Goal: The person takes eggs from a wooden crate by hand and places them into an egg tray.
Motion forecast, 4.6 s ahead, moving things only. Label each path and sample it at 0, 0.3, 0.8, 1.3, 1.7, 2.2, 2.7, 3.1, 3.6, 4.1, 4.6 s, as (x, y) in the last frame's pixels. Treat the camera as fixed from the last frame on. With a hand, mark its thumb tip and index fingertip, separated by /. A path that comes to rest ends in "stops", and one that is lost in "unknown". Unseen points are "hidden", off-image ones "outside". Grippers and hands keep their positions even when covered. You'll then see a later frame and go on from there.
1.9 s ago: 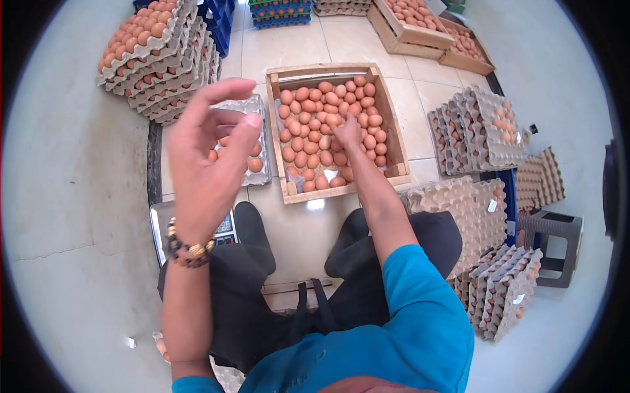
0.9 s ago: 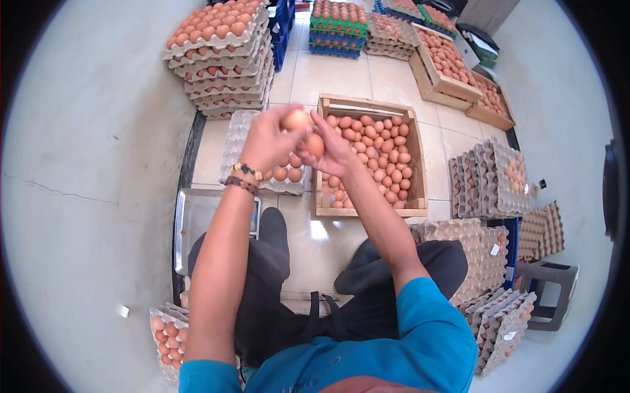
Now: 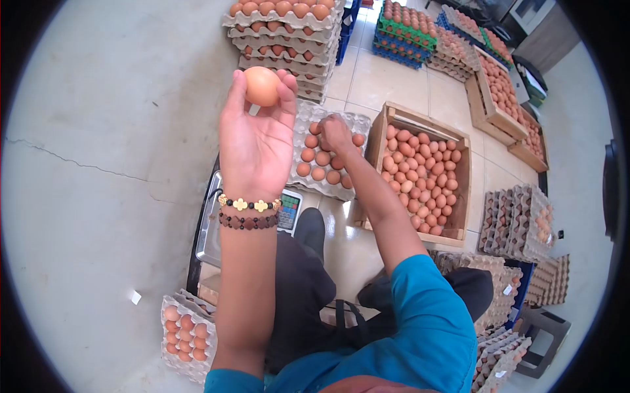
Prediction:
pale brown egg: (261, 85) (253, 101) (182, 326) (192, 369) hidden hidden hidden hidden hidden hidden hidden
left hand: (234, 73)/(260, 75) (230, 95)/(244, 80) (183, 340)/(170, 313) (200, 371)/(181, 368) (203, 365)/(190, 358) (200, 350)/(180, 345) (294, 256)/(283, 234) (415, 247)/(421, 219) (423, 251)/(427, 220) (420, 250)/(423, 220) (425, 233)/(428, 206)
right hand: (322, 132)/(321, 130) (387, 152)/(385, 142) (420, 190)/(424, 189) (415, 194)/(416, 193) (415, 196)/(418, 200) (413, 208)/(424, 193) (411, 184)/(419, 173) (401, 148)/(401, 132) (403, 138)/(401, 129) (404, 144)/(404, 132) (430, 157)/(427, 146)

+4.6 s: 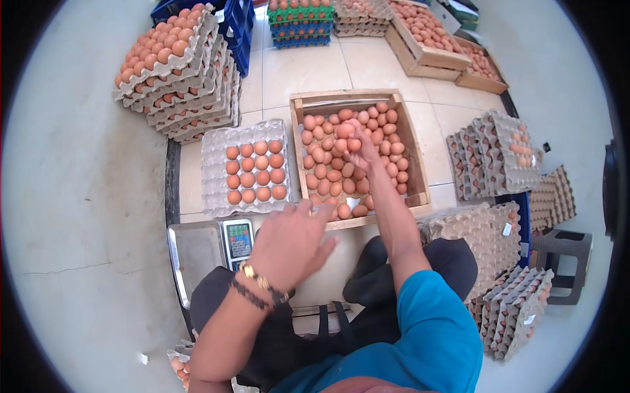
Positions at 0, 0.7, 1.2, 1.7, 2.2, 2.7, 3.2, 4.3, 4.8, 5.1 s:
brown egg: (345, 131) (306, 165) (228, 180) (216, 190) (221, 198) hidden hidden (220, 198) stops
brown egg: (342, 144) (344, 199) (344, 173) (371, 169) (360, 169) (326, 190) (276, 146) (281, 129) (244, 152) (236, 157)
brown egg: (354, 144) (372, 187) (371, 187) (396, 188) (383, 188) (347, 207) (326, 190) (219, 184) stops
left hand: (332, 239)/(328, 206) (311, 164)/(309, 139) (238, 156)/(239, 155) (218, 185)/(213, 180) (224, 200)/(218, 192) (326, 212)/(329, 176) (288, 180)/(284, 134) (268, 151)/(247, 119) (268, 145)/(258, 125) (335, 200)/(336, 182)
right hand: (349, 134)/(345, 123) (375, 196)/(319, 160) (370, 179)/(344, 157) (388, 171)/(367, 150) (373, 170)/(358, 153) (340, 179)/(325, 181) (352, 177)/(321, 179) (218, 172)/(215, 163) (293, 126)/(278, 108) (229, 157)/(220, 146)

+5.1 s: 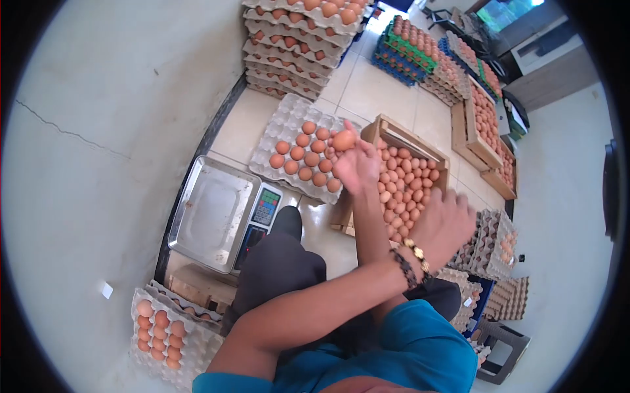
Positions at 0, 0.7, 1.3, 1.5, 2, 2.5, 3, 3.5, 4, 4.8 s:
brown egg: (344, 140) (299, 130) (290, 134) stops
brown egg: hidden hidden hidden hidden (411, 157) (354, 128) (353, 134) stops
left hand: (453, 223)/(457, 213) (445, 223)/(446, 217) (404, 238)/(406, 228) (400, 229)/(400, 218) (399, 228)/(395, 221) (436, 217)/(438, 209) (434, 225)/(436, 217) (432, 232)/(432, 224) (419, 224)/(420, 216) (443, 223)/(462, 206)
right hand: (354, 140)/(343, 124) (296, 135)/(295, 130) (403, 165)/(406, 162) (402, 155)/(405, 148) (410, 154)/(415, 148) (354, 130)/(359, 119) (407, 147)/(408, 146) (377, 167)/(375, 166) (374, 144)/(382, 136) (460, 203)/(443, 186)

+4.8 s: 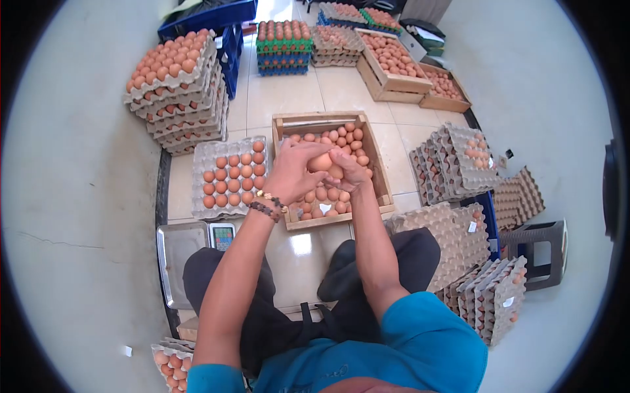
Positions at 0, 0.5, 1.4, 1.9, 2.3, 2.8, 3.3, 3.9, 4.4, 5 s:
brown egg: (320, 162) (272, 200) (234, 308) (207, 386) (200, 383) (203, 380) hidden hidden hidden hidden
brown egg: (336, 171) (332, 192) (255, 294) (200, 375) (203, 367) stops
left hand: (324, 174)/(330, 148) (249, 179)/(287, 181) (252, 312)/(246, 287) (204, 376)/(191, 376) (190, 379)/(192, 376) (206, 379)/(194, 378) (183, 372)/(173, 367) (306, 217)/(305, 196) (306, 231)/(302, 211) (308, 230)/(302, 211)
right hand: (334, 146)/(314, 143) (340, 190)/(328, 173) (279, 292)/(264, 255) (303, 221)/(296, 207) (310, 214)/(303, 201) (313, 213)/(308, 202) (381, 143)/(378, 144) (357, 185)/(362, 166) (355, 178)/(353, 165) (358, 181)/(353, 172)

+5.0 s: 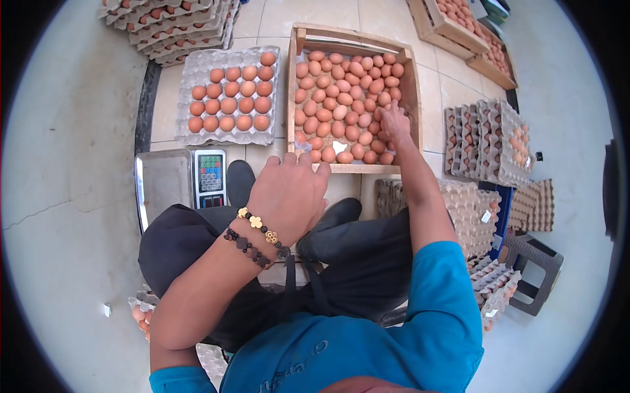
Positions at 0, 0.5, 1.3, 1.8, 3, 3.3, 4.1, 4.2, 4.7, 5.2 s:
brown egg: hidden hidden (339, 120) (307, 169) (182, 358) (188, 352) stops
pale brown egg: hidden hidden (378, 160) (362, 174) (190, 365) stops
pale brown egg: hidden hidden (371, 184) (380, 214) (391, 158) (392, 154) (295, 247) (268, 289) (235, 347) (195, 346)
left hand: (321, 200)/(317, 170) (320, 193)/(318, 159) (349, 104)/(361, 97) (359, 184)/(349, 174) (190, 356)/(175, 359) (187, 358)/(183, 354) (178, 357)/(167, 354) (203, 357)/(185, 350) (256, 355)/(222, 325) (201, 343)/(189, 341)
right hand: (386, 126)/(382, 113) (376, 113)/(379, 105) (401, 152)/(376, 139) (379, 177)/(340, 135) (389, 128)/(369, 126) (390, 125)/(370, 122) (314, 248)/(271, 222) (276, 300)/(254, 264) (269, 350)/(225, 343) (393, 135)/(384, 122)

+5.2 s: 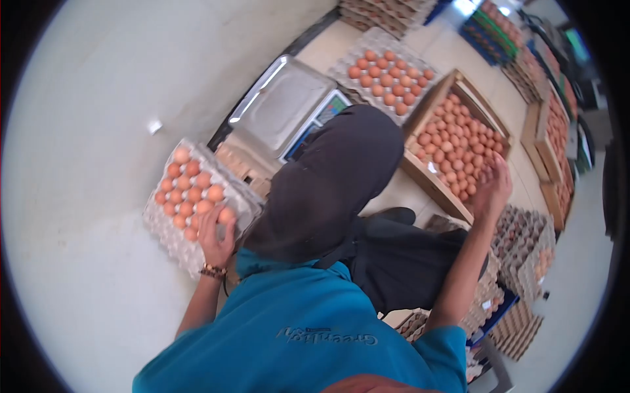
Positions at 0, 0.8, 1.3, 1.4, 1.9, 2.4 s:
pale brown egg: (225, 215) (234, 206) stops
left hand: (231, 219)/(223, 207) (234, 216)/(229, 199) (242, 213)/(229, 201) (243, 213)/(231, 200) (240, 213)/(230, 200) (225, 199)/(217, 185)
right hand: (498, 160)/(495, 152) (447, 168)/(458, 162) (442, 167)/(454, 150) (441, 167)/(454, 150) (442, 169)/(455, 151) (465, 153)/(463, 149)

